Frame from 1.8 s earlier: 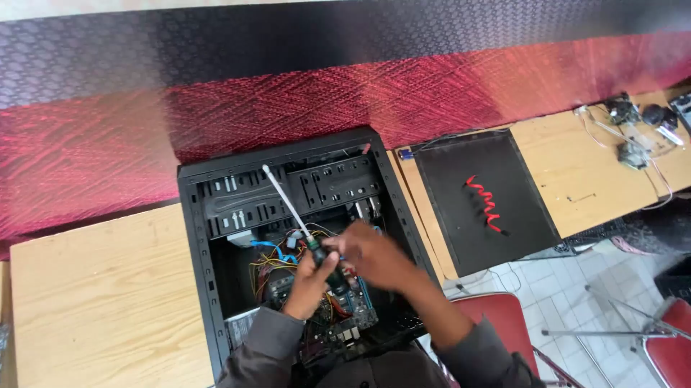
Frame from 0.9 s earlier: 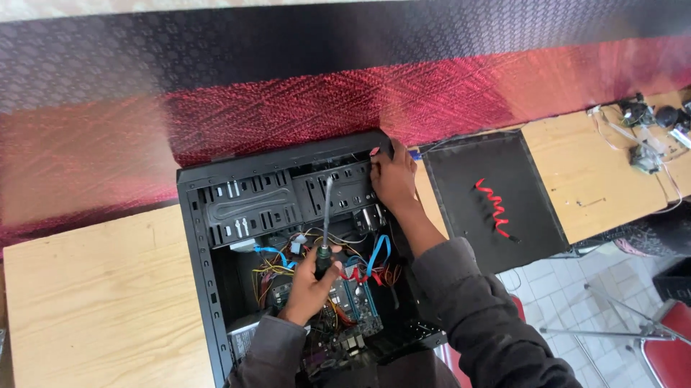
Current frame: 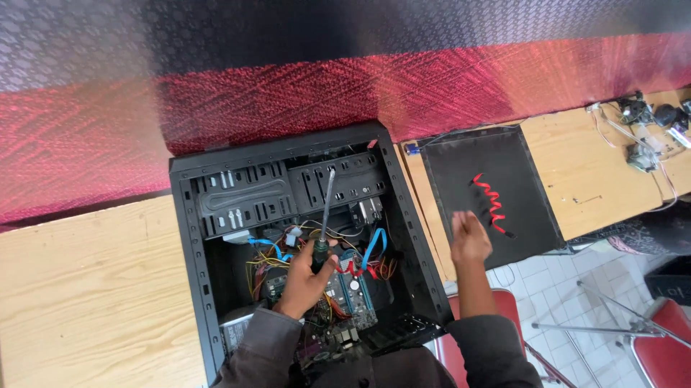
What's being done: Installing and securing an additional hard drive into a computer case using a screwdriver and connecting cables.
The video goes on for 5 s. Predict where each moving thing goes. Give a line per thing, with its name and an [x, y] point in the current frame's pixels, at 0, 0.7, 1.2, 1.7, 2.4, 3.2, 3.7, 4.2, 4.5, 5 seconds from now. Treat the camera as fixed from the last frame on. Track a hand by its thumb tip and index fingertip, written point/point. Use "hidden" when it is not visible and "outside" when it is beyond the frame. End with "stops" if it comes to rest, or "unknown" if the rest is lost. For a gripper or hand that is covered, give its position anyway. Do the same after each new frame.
green-handled screwdriver: [322, 240] [313, 238] [303, 241] [305, 241] [362, 259] [521, 195] [449, 162] [418, 161] [418, 163] [409, 149]
left hand: [331, 257]/[334, 241] [325, 255]/[327, 242] [319, 256]/[320, 242] [321, 255]/[318, 236] [365, 295]/[355, 253] [293, 231]/[294, 213] [294, 220]/[299, 201] stops
right hand: [471, 218]/[470, 214] [471, 241]/[475, 240] [458, 244]/[463, 241] [474, 236]/[481, 227] [357, 319]/[354, 279] [579, 197]/[580, 185] [499, 163]/[496, 147] [450, 167]/[451, 142] [451, 169]/[452, 144] [431, 141]/[439, 127]

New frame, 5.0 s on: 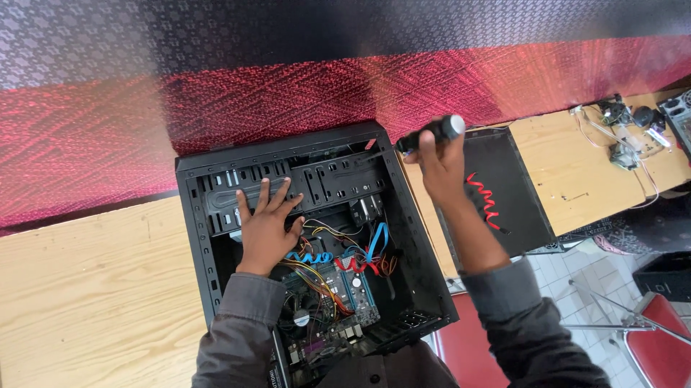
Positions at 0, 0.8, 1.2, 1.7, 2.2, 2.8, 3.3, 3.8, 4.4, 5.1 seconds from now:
green-handled screwdriver: [408, 143] [397, 126] [405, 135] [397, 139] [396, 130] [392, 125] [393, 131] [395, 130] [400, 135] [403, 135]
right hand: [429, 135]/[436, 123] [404, 111]/[436, 120] [436, 131]/[438, 119] [397, 139]/[408, 117] [422, 130]/[411, 105] [430, 113]/[404, 101] [405, 102]/[412, 107] [412, 124]/[398, 100] [411, 118]/[428, 115] [409, 104]/[438, 111]

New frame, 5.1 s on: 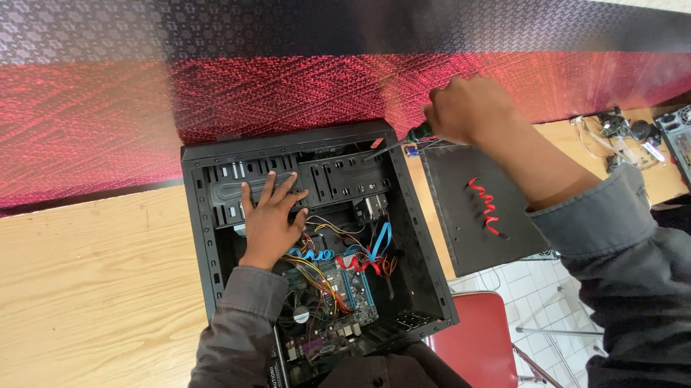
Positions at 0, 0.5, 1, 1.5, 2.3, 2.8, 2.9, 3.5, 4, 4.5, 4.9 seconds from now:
green-handled screwdriver: [416, 134] [404, 133] [406, 136] [408, 135] [401, 130] [407, 138] [407, 137] [404, 136] [400, 134] [413, 124] [409, 131]
left hand: [305, 210]/[307, 193] [305, 209]/[307, 193] [304, 210]/[306, 193] [305, 211]/[307, 194] [305, 209]/[307, 193] [305, 207]/[306, 193] [304, 206]/[306, 192] [305, 208]/[307, 194] [304, 211]/[306, 193] [259, 204]/[247, 183] [260, 208]/[247, 187]
right hand: [424, 103]/[451, 112] [418, 139]/[406, 91] [414, 118]/[428, 107] [409, 114]/[419, 99] [409, 131]/[402, 100] [418, 131]/[419, 108] [420, 138]/[421, 112] [418, 143]/[412, 116] [400, 117]/[405, 111] [408, 122]/[418, 109] [411, 98]/[412, 102]

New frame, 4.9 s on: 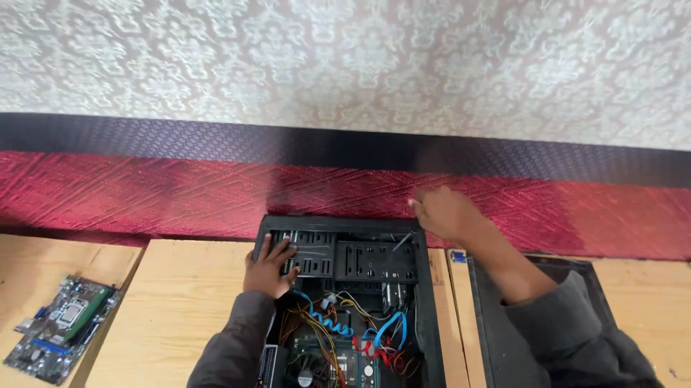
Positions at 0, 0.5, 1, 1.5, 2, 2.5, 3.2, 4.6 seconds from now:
green-handled screwdriver: [415, 228] [415, 227] [419, 232] [420, 231] [433, 230] [411, 358] outside [514, 375]
left hand: [298, 269]/[295, 251] [297, 269]/[296, 251] [297, 269]/[297, 251] [297, 268]/[297, 251] [298, 268]/[297, 252] [298, 329]/[306, 307] [286, 356]/[294, 337] [245, 325]/[263, 308]
right hand: [414, 203]/[422, 207] [419, 228]/[413, 205] [433, 237]/[422, 213] [432, 237]/[427, 215] [450, 240]/[447, 217] [426, 379]/[433, 366] outside [513, 383]/[520, 367]

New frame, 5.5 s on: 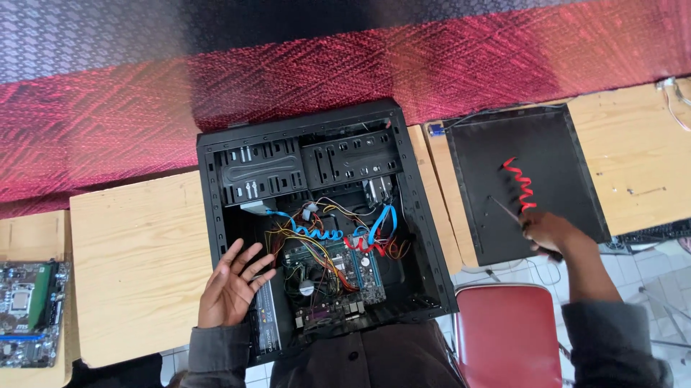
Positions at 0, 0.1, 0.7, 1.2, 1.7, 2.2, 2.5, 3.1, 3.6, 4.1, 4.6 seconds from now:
green-handled screwdriver: [523, 224] [520, 232] [516, 251] [513, 240] [519, 233] [522, 253] [533, 258] [521, 256] [529, 205] [507, 190] [506, 202]
right hand: [533, 235]/[520, 232] [522, 237]/[512, 231] [517, 265]/[516, 246] [523, 246]/[508, 232] [519, 235]/[520, 223] [522, 234]/[518, 237] [563, 229]/[536, 240] [572, 208]/[581, 199] [527, 193]/[532, 201] [499, 192]/[510, 205] [511, 215]/[505, 205]

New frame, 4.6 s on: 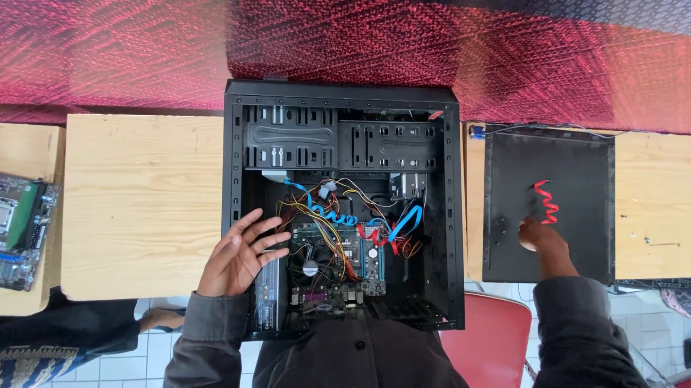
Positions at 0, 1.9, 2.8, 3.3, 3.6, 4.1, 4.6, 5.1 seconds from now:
green-handled screwdriver: [527, 222] [537, 184] [483, 157] [458, 133] [454, 115] [466, 131] [462, 126] [449, 129]
right hand: [529, 237]/[524, 225] [535, 191]/[570, 164] [482, 162]/[502, 140] [443, 140]/[453, 122] [445, 130]/[458, 95] [446, 140]/[459, 105] [439, 145]/[440, 125] [449, 130]/[448, 105]

